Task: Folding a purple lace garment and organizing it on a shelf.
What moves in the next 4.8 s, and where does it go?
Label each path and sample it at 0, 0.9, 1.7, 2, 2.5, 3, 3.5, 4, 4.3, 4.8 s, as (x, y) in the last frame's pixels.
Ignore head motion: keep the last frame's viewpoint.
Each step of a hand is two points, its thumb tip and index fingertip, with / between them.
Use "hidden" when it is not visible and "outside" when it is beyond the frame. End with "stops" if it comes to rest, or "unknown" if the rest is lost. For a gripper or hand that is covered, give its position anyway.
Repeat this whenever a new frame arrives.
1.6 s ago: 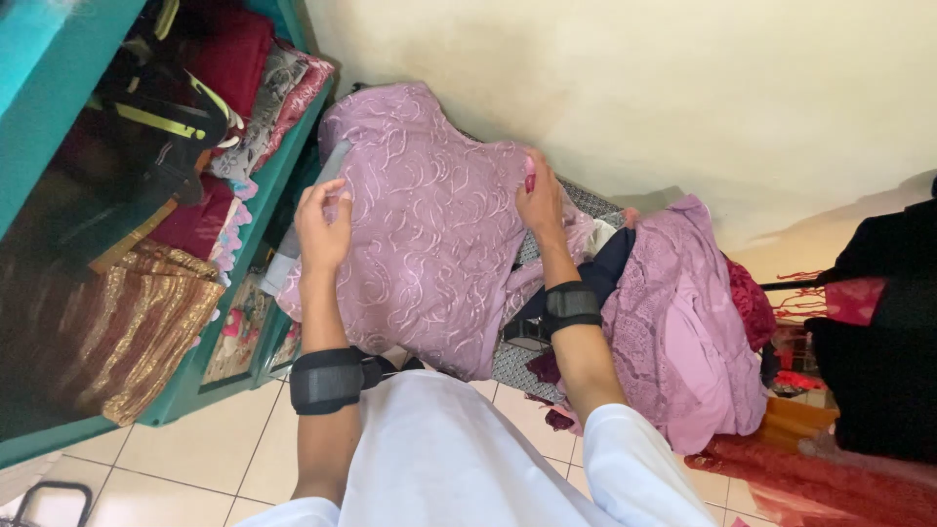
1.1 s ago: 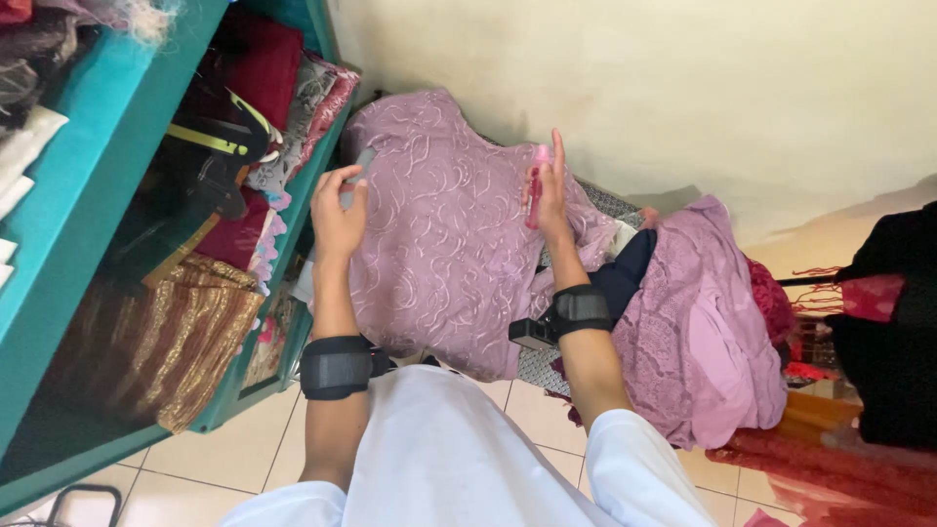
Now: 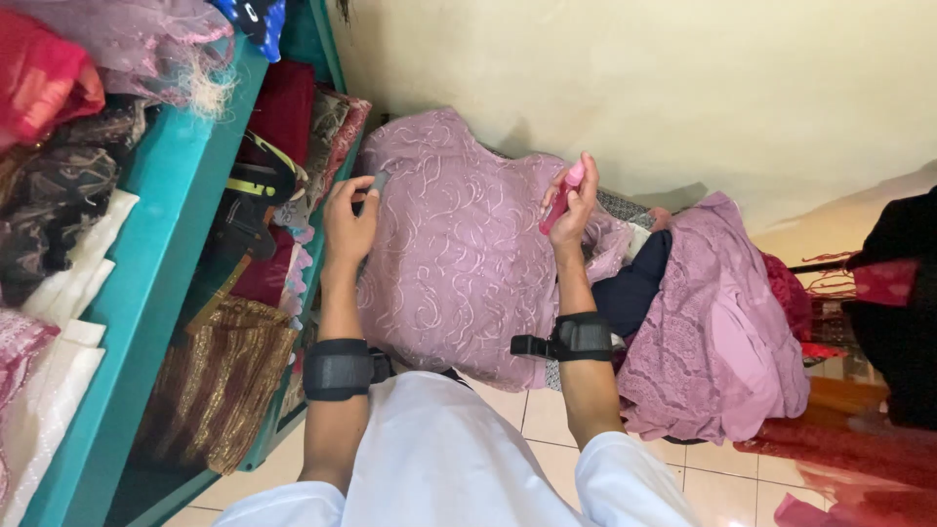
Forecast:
small pink spray bottle: (561, 199) (482, 187) (395, 148) (403, 140) (434, 130) (436, 141) (477, 156) (544, 191) (573, 186) (589, 208)
left hand: (374, 192)/(370, 179) (361, 185)/(358, 171) (358, 182)/(357, 168) (357, 182)/(355, 170) (361, 182)/(359, 170) (367, 190)/(366, 176) (391, 201)/(389, 187) (437, 218)/(435, 204) (451, 226)/(449, 212) (450, 240)/(448, 226)
right hand: (571, 188)/(585, 149) (473, 194)/(484, 159) (389, 149)/(390, 109) (398, 144)/(398, 109) (425, 134)/(430, 98) (429, 142)/(433, 104) (470, 162)/(478, 124) (537, 195)/(547, 163) (567, 189)/(576, 161) (583, 209)/(596, 180)

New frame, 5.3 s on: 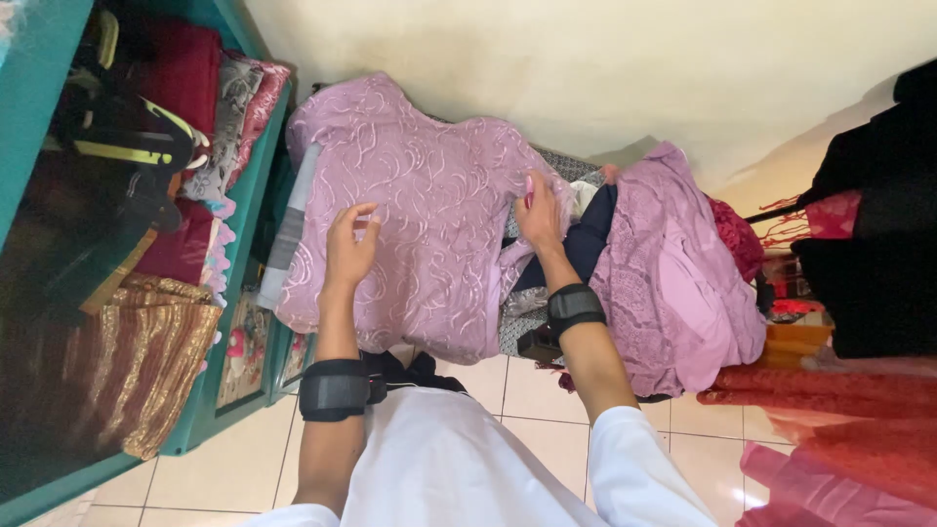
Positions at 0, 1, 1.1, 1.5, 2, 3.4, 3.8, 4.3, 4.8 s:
small pink spray bottle: (529, 196) (384, 214) (369, 217) (333, 219) (330, 196) (503, 207) (488, 228) (470, 297) (460, 364)
left hand: (376, 222)/(372, 207) (273, 224)/(267, 209) (266, 225)/(261, 209) (244, 228)/(239, 211) (230, 230)/(223, 213) (327, 215)/(323, 198) (322, 234)/(319, 218) (283, 303)/(281, 285) (252, 368)/(250, 350)
right hand: (521, 202)/(532, 167) (369, 220)/(360, 182) (355, 222)/(344, 186) (318, 226)/(306, 183) (311, 203)/(300, 162) (494, 207)/(518, 164) (477, 232)/(491, 193) (460, 306)/(473, 276) (446, 376)/(465, 350)

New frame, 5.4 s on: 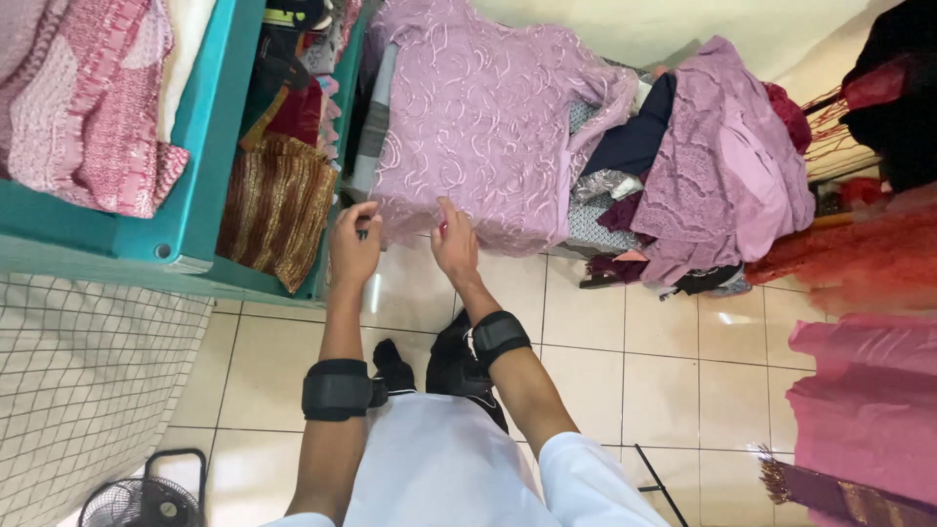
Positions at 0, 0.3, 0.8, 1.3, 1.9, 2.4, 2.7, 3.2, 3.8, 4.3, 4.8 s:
small pink spray bottle: (442, 227) (422, 237) (489, 246) (546, 204) (649, 52) (630, 53) (627, 60) stops
left hand: (378, 220)/(374, 206) (367, 226)/(363, 211) (376, 224)/(374, 209) (419, 178)/(416, 163) (449, 103)/(444, 91) (450, 88)/(444, 77) (443, 93)/(436, 82) (410, 169)/(402, 154) (409, 238)/(388, 204) (404, 244)/(380, 213) (395, 243)/(359, 225)
right hand: (438, 229)/(443, 196) (419, 240)/(422, 202) (480, 255)/(501, 219) (539, 203)/(563, 173) (643, 43)/(690, 4) (624, 49)/(659, 6) (631, 49)/(677, 9) (598, 152)/(631, 126) (549, 249)/(570, 234) (541, 250)/(559, 242) (538, 267)/(560, 257)

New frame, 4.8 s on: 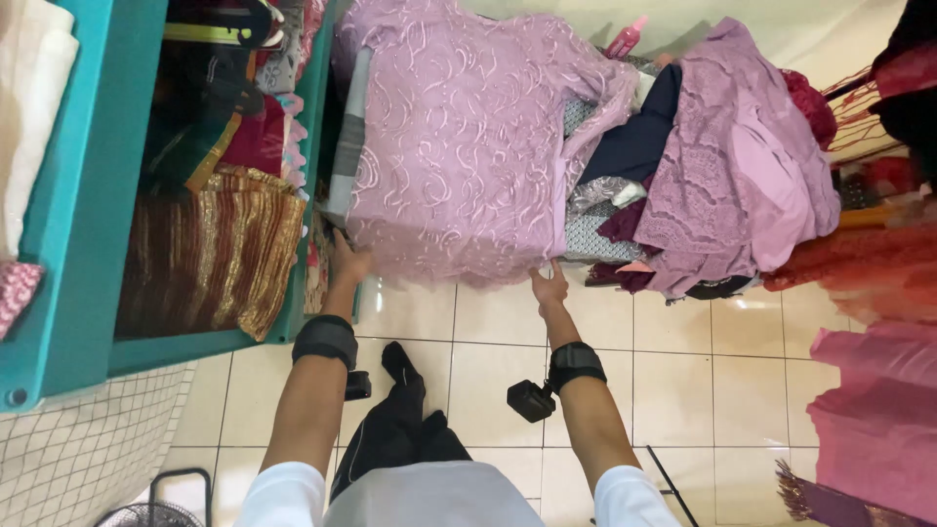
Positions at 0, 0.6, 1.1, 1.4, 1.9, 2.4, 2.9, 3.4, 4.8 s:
purple embroidered lace garment: (464, 135) (472, 146) (464, 145) (450, 158) (475, 126) (495, 99) (502, 87) (488, 107) (488, 107)
small pink spray bottle: (625, 40) (625, 40) (625, 40) (625, 40) (625, 40) (625, 40) (625, 40) (629, 38) (583, 242)
left hand: (373, 246)/(333, 227) (382, 257)/(370, 253) (368, 257)/(358, 256) (334, 194)/(324, 193) outside outside (400, 12)/outside (400, 13)/outside (409, 217)/(390, 191)
right hand: (529, 268)/(553, 256) (536, 283)/(554, 275) (545, 278)/(548, 280) (579, 239)/(587, 239) (684, 100)/(695, 103) (637, 33)/(644, 33) (635, 36)/(648, 32) (617, 38)/(638, 20) (602, 227)/(630, 196)

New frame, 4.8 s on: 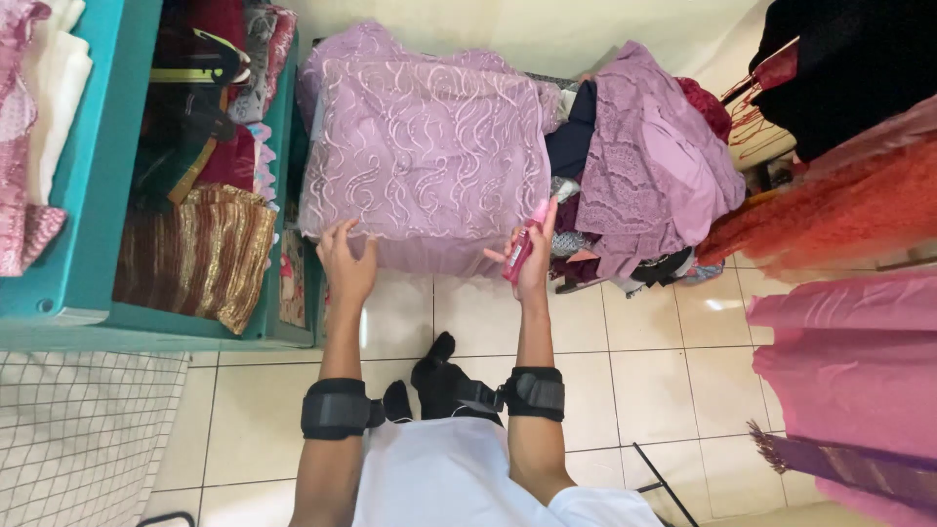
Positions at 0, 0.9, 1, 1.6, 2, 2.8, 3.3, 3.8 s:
small pink spray bottle: (524, 243) (530, 261) (532, 262) (535, 265) (508, 259) (428, 249) (380, 254) (368, 257)
left hand: (373, 239)/(355, 219) (383, 262)/(368, 242) (381, 265)/(367, 246) (371, 273)/(356, 254) (361, 270)/(345, 253) (346, 270)/(331, 252) (342, 271)/(326, 254) (338, 271)/(321, 255)
right hand: (534, 227)/(556, 200) (523, 261)/(541, 236) (526, 261)/(543, 237) (527, 266)/(547, 241) (499, 264)/(517, 236) (419, 256)/(422, 223) (376, 262)/(369, 227) (362, 258)/(352, 224)

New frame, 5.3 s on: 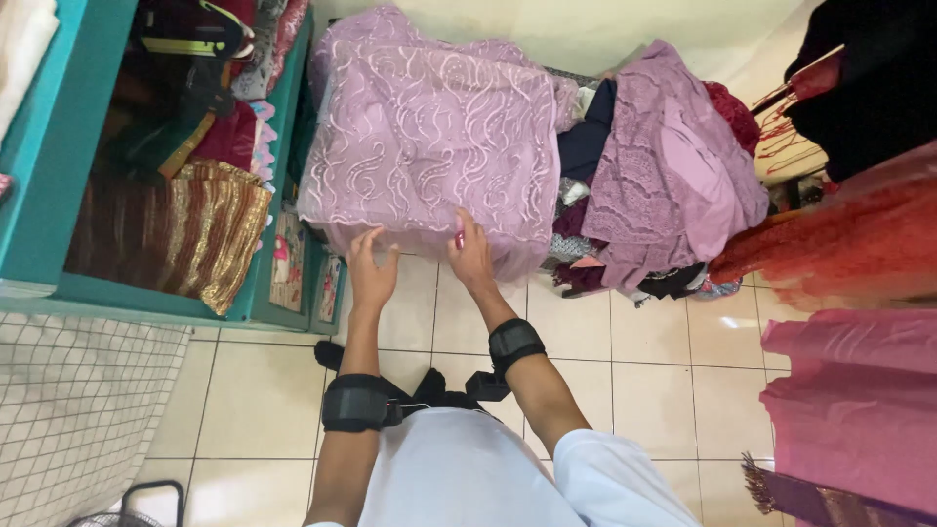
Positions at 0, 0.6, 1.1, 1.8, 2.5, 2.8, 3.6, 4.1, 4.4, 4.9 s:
small pink spray bottle: (460, 236) (538, 223) (545, 210) (454, 208) (343, 189) (347, 175) (479, 191) (548, 167) (552, 142) (545, 102)
left hand: (396, 250)/(382, 230) (412, 236)/(399, 215) (415, 215)/(406, 195) (391, 194)/(379, 173) (317, 180)/(299, 159) (317, 171)/(302, 148) (368, 157)/(357, 135) (390, 148)/(380, 128) (384, 144)/(372, 122) (377, 134)/(364, 111)
right hand: (453, 240)/(463, 205) (532, 227)/(550, 198) (539, 213)/(562, 179) (449, 217)/(459, 175) (342, 198)/(331, 149) (342, 189)/(339, 143) (468, 197)/(478, 163) (540, 169)/(557, 134) (544, 149)/(569, 104) (538, 111)/(558, 64)

